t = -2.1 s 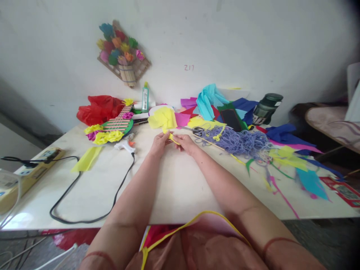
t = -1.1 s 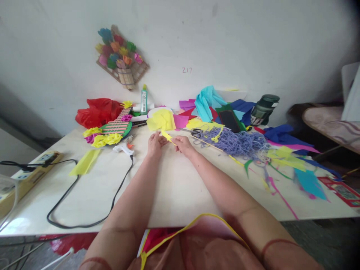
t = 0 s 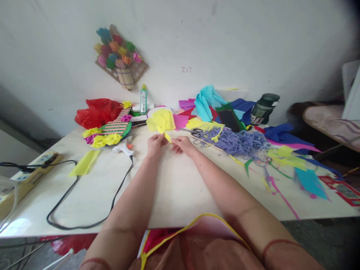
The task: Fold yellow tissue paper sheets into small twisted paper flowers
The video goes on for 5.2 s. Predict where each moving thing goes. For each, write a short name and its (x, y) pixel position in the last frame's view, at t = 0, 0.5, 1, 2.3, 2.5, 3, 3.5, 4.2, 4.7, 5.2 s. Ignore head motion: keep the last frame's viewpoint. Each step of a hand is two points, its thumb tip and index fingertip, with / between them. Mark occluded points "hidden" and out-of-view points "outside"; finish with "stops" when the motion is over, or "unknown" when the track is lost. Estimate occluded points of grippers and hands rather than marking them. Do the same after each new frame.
small twisted yellow paper flower: (168, 137) (169, 135) (167, 135) (165, 141) (166, 137) (182, 136) (181, 135) hidden hidden hidden
yellow tissue paper sheet: (162, 119) (162, 119) (162, 119) (162, 119) (162, 119) (162, 119) (162, 119) (162, 119) (162, 119) (160, 126)
left hand: (165, 133)/(164, 137) (169, 135)/(168, 138) (171, 137)/(170, 141) (161, 133)/(161, 134) (160, 132)/(160, 132) (162, 132)/(162, 133) (160, 132)/(162, 133) (157, 131)/(161, 133) (162, 131)/(161, 132) (162, 131)/(156, 128)
right hand: (171, 139)/(173, 144) (170, 139)/(172, 143) (170, 141)/(173, 145) (169, 144)/(167, 143) (173, 141)/(170, 140) (188, 134)/(186, 135) (181, 137)/(179, 133) (174, 130)/(173, 129) (176, 125)/(175, 120) (174, 134)/(171, 134)

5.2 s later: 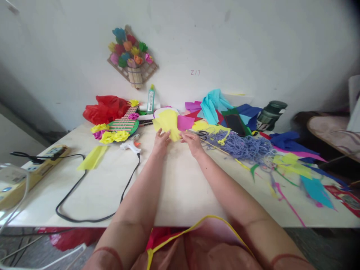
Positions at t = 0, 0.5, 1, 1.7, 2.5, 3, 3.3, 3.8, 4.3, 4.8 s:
yellow tissue paper sheet: (168, 126) (174, 133) (181, 140) (181, 138) (180, 142) (182, 145) (180, 148) (181, 150) stops
left hand: (170, 131)/(163, 127) (174, 135)/(172, 132) (177, 135)/(179, 134) (172, 132)/(174, 135) (173, 135)/(174, 134) (163, 129)/(171, 134) (170, 131)/(173, 136) (178, 136)/(175, 138) (179, 140)/(175, 144) (178, 143)/(178, 143)
right hand: (182, 135)/(179, 135) (182, 137)/(183, 133) (184, 137)/(184, 135) (187, 137)/(186, 138) (187, 139)/(187, 140) (185, 142)/(186, 144) (183, 145)/(190, 148) (182, 144)/(189, 147) (184, 142)/(186, 145) (185, 143)/(183, 141)

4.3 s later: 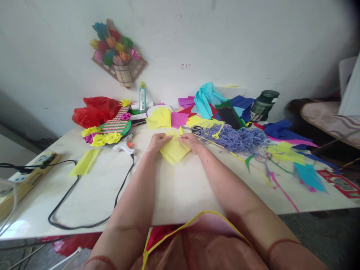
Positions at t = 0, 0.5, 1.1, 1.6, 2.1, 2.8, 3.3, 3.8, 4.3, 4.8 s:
left hand: (172, 138)/(169, 142) (171, 141)/(172, 141) (169, 140)/(173, 135) (169, 140)/(171, 138) (169, 141)/(172, 140) (172, 143)/(173, 136) (174, 141)/(174, 142) (173, 141)/(171, 143) stops
right hand: (177, 139)/(180, 142) (179, 140)/(177, 138) (180, 139)/(178, 135) (182, 140)/(179, 137) (183, 139)/(180, 138) stops

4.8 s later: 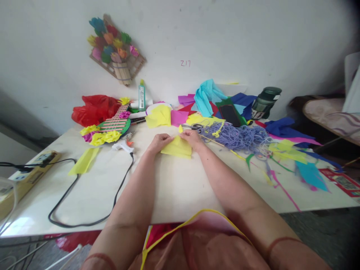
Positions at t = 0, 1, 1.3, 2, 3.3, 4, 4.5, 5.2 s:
left hand: (174, 138)/(171, 143) (176, 141)/(175, 143) (176, 140)/(174, 143) (177, 144)/(168, 146) (170, 133)/(168, 140) (168, 136)/(168, 139) stops
right hand: (179, 135)/(181, 137) (178, 137)/(179, 140) (177, 137)/(178, 140) (177, 134)/(178, 138) (177, 137)/(178, 138) (178, 136)/(178, 138) (178, 136)/(175, 133) (180, 140)/(173, 138)

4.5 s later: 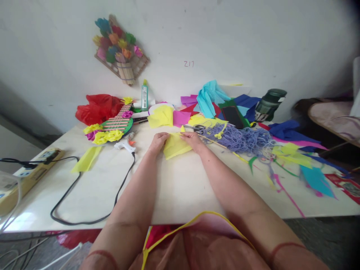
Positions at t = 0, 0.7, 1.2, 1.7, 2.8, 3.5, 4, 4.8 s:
right hand: (180, 137)/(177, 134) (182, 141)/(175, 138) (181, 141)/(174, 140) (181, 141)/(173, 141) (177, 139)/(175, 136) (178, 137)/(180, 141) stops

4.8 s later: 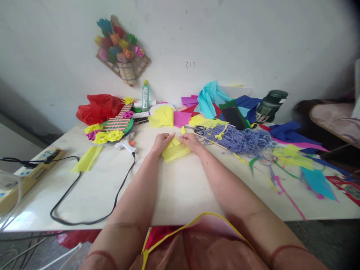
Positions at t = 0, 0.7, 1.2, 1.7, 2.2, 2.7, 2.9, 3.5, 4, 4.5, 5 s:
right hand: (178, 139)/(179, 141) (180, 137)/(180, 140) (179, 135)/(179, 138) (181, 136)/(181, 138) (178, 138)/(180, 140) (180, 138)/(185, 142) (180, 137)/(186, 141) (179, 136)/(175, 136) (178, 138)/(173, 135) (180, 141)/(171, 138) (180, 141)/(171, 139)

